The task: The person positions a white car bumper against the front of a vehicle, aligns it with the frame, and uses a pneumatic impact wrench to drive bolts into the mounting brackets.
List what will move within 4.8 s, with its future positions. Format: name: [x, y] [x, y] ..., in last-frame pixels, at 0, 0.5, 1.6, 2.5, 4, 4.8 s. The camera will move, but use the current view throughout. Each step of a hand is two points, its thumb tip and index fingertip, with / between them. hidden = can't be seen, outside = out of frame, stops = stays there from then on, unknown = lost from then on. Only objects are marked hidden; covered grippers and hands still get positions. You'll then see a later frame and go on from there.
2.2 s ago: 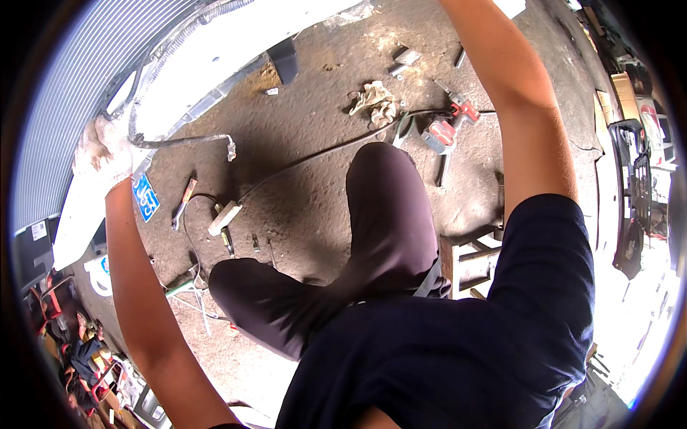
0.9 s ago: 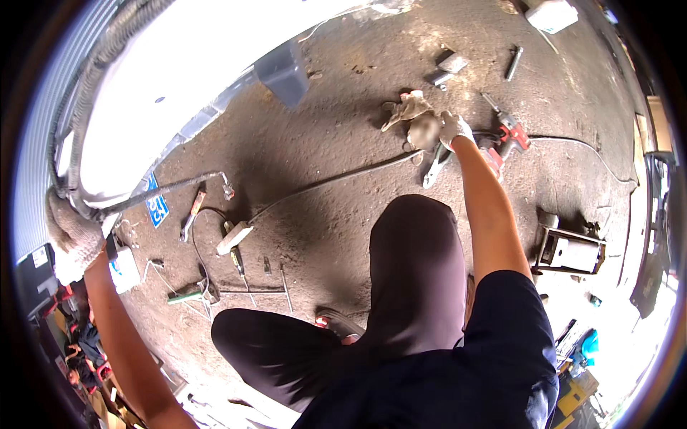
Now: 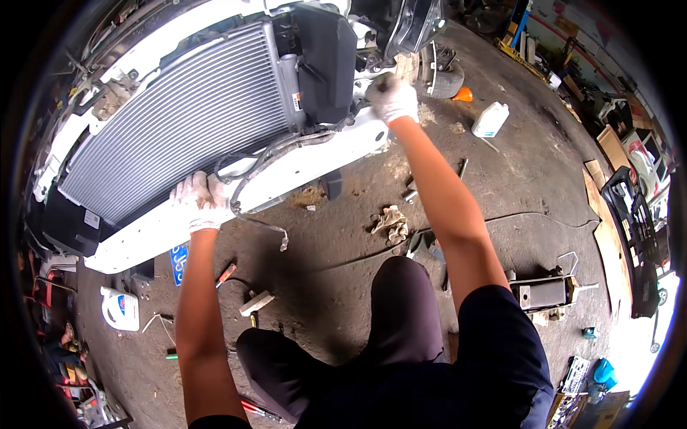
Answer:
white metal bumper beam: [247, 191] [241, 193] [227, 200] [229, 198] [187, 180] [230, 185]
left hand: [211, 177]/[202, 182] [211, 178]/[203, 185] [210, 177]/[203, 184] [210, 178]/[203, 182] [144, 207]/[132, 199] [175, 194]/[169, 181]
right hand: [374, 89]/[377, 88] [354, 90]/[364, 88] [353, 85]/[366, 87] [355, 86]/[364, 85] [405, 204]/[408, 201] [362, 121]/[368, 122]

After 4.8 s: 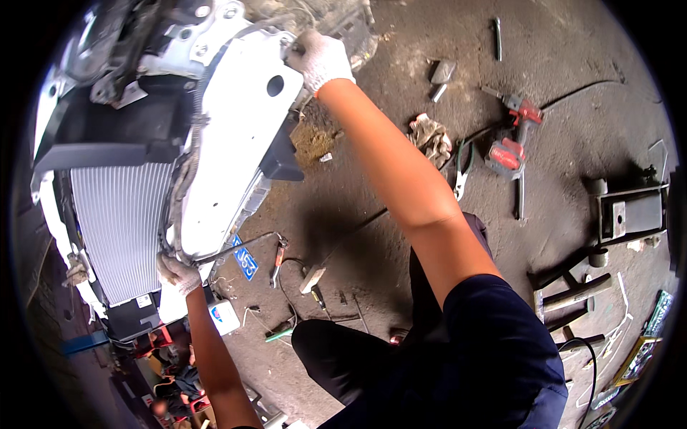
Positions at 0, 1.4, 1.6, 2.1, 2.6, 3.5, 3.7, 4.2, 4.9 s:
white metal bumper beam: [215, 204] [218, 203] [217, 201] [218, 202] [220, 200] [216, 204] [216, 205] [217, 222] [198, 266]
left hand: [173, 252]/[161, 250] [172, 249]/[165, 246] [171, 250]/[164, 246] [170, 250]/[168, 246] [170, 249]/[165, 246] [170, 253]/[162, 249] [170, 254]/[163, 249] [189, 247]/[181, 244] [182, 239]/[182, 245]
right hand: [288, 51]/[302, 43] [285, 37]/[302, 47] [285, 35]/[301, 46] [282, 38]/[297, 53] [290, 30]/[296, 45] [287, 41]/[305, 41] [289, 44]/[307, 41] [315, 54]/[320, 52] [336, 27]/[341, 19]

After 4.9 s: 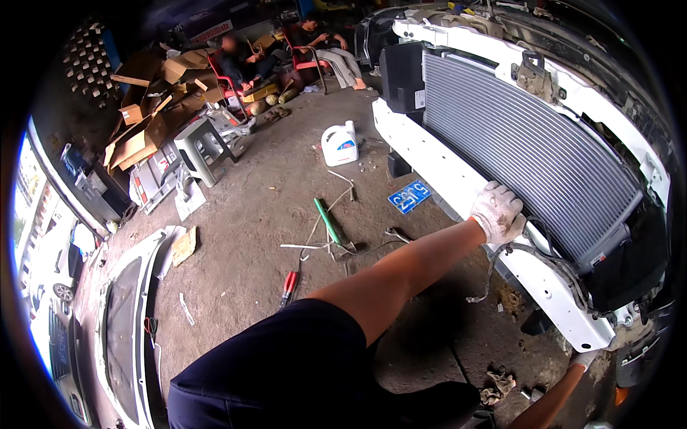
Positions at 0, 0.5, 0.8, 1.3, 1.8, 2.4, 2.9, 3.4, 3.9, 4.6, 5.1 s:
white metal bumper beam: [488, 220] [532, 265] [518, 246] [523, 250] [513, 221] [504, 204] [494, 186] [498, 173] [521, 148] [496, 195] [529, 256]
left hand: [521, 220]/[513, 214] [522, 207]/[521, 197] [505, 192]/[502, 176] [511, 194]/[509, 182] [495, 174]/[495, 159] [482, 167]/[486, 146] [466, 151]/[476, 135] [458, 151]/[478, 134] [470, 154]/[483, 123] [479, 157]/[483, 142] [518, 208]/[513, 202]
right hand: [593, 337]/[596, 336] [599, 323]/[593, 325] [605, 320]/[589, 311] [607, 327]/[597, 319] [600, 321]/[591, 324] [578, 342]/[571, 345] [495, 402]/[493, 402] [520, 395]/[519, 398] [573, 327]/[576, 324] [584, 314]/[585, 313] [583, 318]/[590, 312]

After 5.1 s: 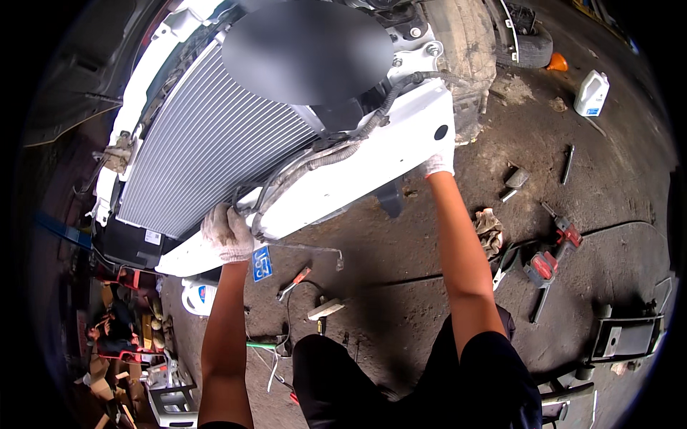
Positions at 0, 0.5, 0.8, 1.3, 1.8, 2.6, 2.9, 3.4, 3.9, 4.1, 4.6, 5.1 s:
white metal bumper beam: [301, 198] [301, 195] [300, 194] [299, 196] [297, 194] [291, 194] [291, 192] [270, 185] [296, 198] [264, 212] [209, 244] [244, 222]
left hand: [234, 209]/[232, 209] [236, 207]/[235, 209] [236, 206]/[234, 207] [236, 206]/[234, 208] [234, 207]/[231, 204] [231, 208]/[227, 203] [229, 205]/[226, 199] [216, 210]/[205, 199] [247, 218]/[231, 208] [258, 198]/[252, 205] [242, 306]/[244, 303] [241, 274]/[239, 271]
right hand: [425, 121]/[424, 108] [437, 106]/[415, 100] [431, 107]/[411, 101] [428, 105]/[411, 98] [429, 105]/[411, 97] [425, 109]/[411, 97] [430, 105]/[414, 95] [420, 111]/[406, 97] [457, 144]/[444, 147] [458, 167]/[453, 167] [204, 253]/[199, 236] [221, 201]/[234, 180]

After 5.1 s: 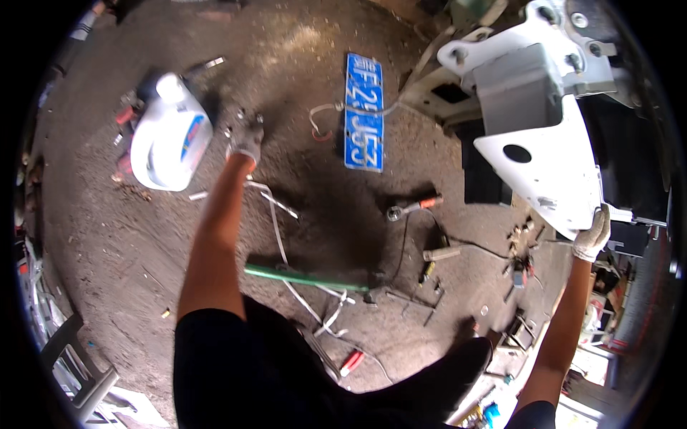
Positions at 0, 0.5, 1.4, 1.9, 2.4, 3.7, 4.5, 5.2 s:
white metal bumper beam: [558, 193] [590, 186] [587, 183] [579, 182] [584, 180] [563, 201] stops
left hand: [261, 126]/[250, 115] [467, 108]/[470, 109] [471, 88]/[498, 87] [477, 81]/[494, 79] [472, 74]/[494, 71] [459, 102]/[463, 90] [334, 92]/[338, 89] [248, 131]/[245, 128]
right hand: [600, 213]/[600, 203] [608, 205]/[608, 195] [605, 211]/[609, 200] [601, 211]/[607, 201] [601, 208]/[611, 200] [444, 179]/[443, 168] [430, 88]/[449, 78] [482, 90]/[499, 87]

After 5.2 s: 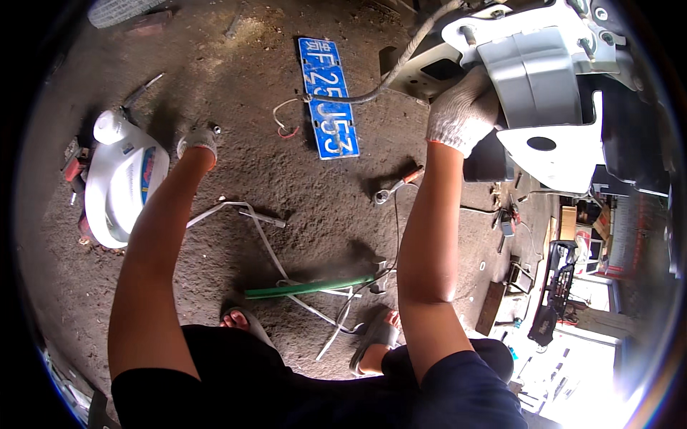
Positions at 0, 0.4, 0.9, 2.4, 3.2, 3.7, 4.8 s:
small silver flange nut: hidden hidden hidden [491, 62] [487, 50] stops
left hand: [209, 143]/[205, 141] [250, 154]/[250, 151] [263, 167]/[265, 162] [471, 62]/[485, 50] [216, 132]/[217, 111] [225, 122]/[226, 120] [214, 119]/[203, 115]
right hand: [485, 66]/[498, 60] [489, 70]/[495, 57] [472, 59]/[492, 54] [468, 63]/[484, 54] [486, 54]/[488, 45] [470, 48]/[473, 52] [484, 38]/[473, 52]

